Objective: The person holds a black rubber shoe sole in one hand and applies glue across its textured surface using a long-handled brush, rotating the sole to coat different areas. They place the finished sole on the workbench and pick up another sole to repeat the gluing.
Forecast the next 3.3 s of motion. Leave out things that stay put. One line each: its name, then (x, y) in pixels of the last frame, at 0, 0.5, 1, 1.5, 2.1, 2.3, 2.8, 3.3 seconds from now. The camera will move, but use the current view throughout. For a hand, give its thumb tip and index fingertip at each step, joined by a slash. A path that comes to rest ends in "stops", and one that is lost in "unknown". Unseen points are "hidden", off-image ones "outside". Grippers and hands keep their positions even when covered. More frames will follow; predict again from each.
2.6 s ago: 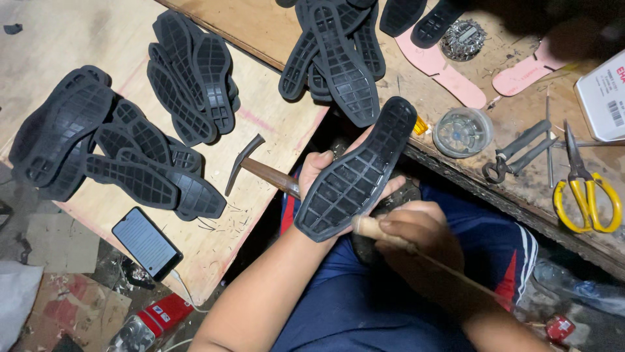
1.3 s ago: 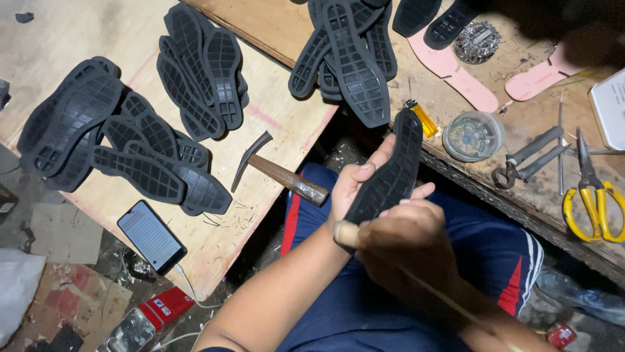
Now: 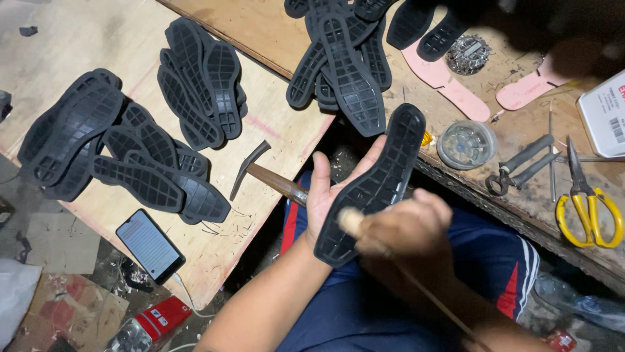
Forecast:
black rubber shoe sole: (376, 186) (367, 201) (355, 227) (363, 210) (348, 211) (344, 210) (331, 226) (246, 133)
long-handled wooden glue brush: (405, 271) (426, 244) (521, 210) (394, 277) (496, 208) (438, 237) (460, 209) (486, 236)
left hand: (311, 149)/(390, 139) (323, 169)/(390, 155) (302, 192)/(379, 183) (329, 174)/(383, 162) (303, 171)/(373, 156) (307, 174)/(370, 159) (299, 200)/(359, 182) (204, 116)/(241, 91)
right hand: (365, 234)/(373, 224) (371, 223)/(375, 212) (449, 185)/(460, 172) (355, 246)/(362, 228) (433, 180)/(444, 168) (396, 209)/(405, 194) (419, 194)/(426, 180) (451, 230)/(441, 222)

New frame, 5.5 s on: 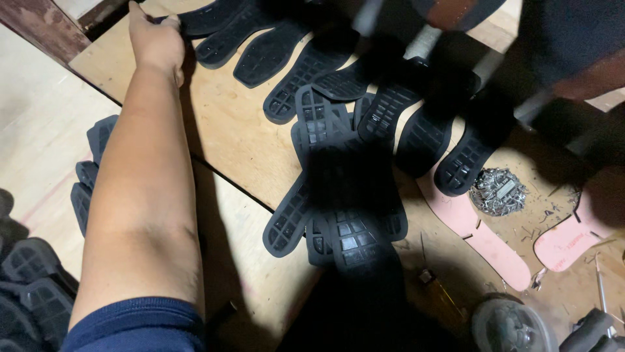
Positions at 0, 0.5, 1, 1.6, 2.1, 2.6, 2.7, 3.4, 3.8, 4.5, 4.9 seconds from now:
long-handled wooden glue brush: hidden hidden hidden hidden outside outside outside outside outside outside (571, 349)
black rubber shoe sole: (353, 215) (353, 215) (353, 215) (353, 215) (353, 215) (353, 215) (353, 215) (353, 215) (353, 215) (334, 268) outside
left hand: (174, 2)/outside outside (175, 33)/(190, 44) (290, 226)/(266, 203) (298, 201)/(262, 177) outside outside outside/(351, 336) (355, 351)/(353, 333) (328, 313)/(325, 248) outside

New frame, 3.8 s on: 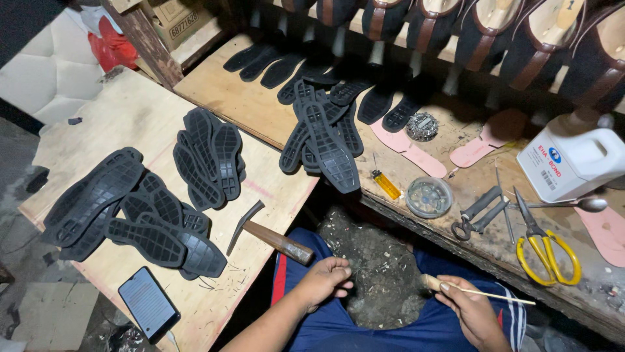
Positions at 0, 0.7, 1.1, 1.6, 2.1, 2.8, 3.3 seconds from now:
long-handled wooden glue brush: (475, 292) (462, 291) (474, 211) (464, 195) (467, 262) (440, 282) (432, 314)
black rubber shoe sole: (329, 149) (310, 159) (304, 278) (310, 282) (338, 296) (338, 298) (326, 295)
left hand: (350, 270)/(351, 265) (305, 175)/(305, 148) (302, 268)/(313, 233) (299, 254)/(315, 223) (326, 275)/(360, 234) (327, 286)/(358, 236) (306, 276)/(351, 234)
right hand: (446, 283)/(437, 277) (429, 289)/(424, 277) (440, 210)/(445, 196) (436, 198)/(442, 188) (410, 247)/(413, 226) (399, 248)/(410, 233) (379, 287)/(385, 269)

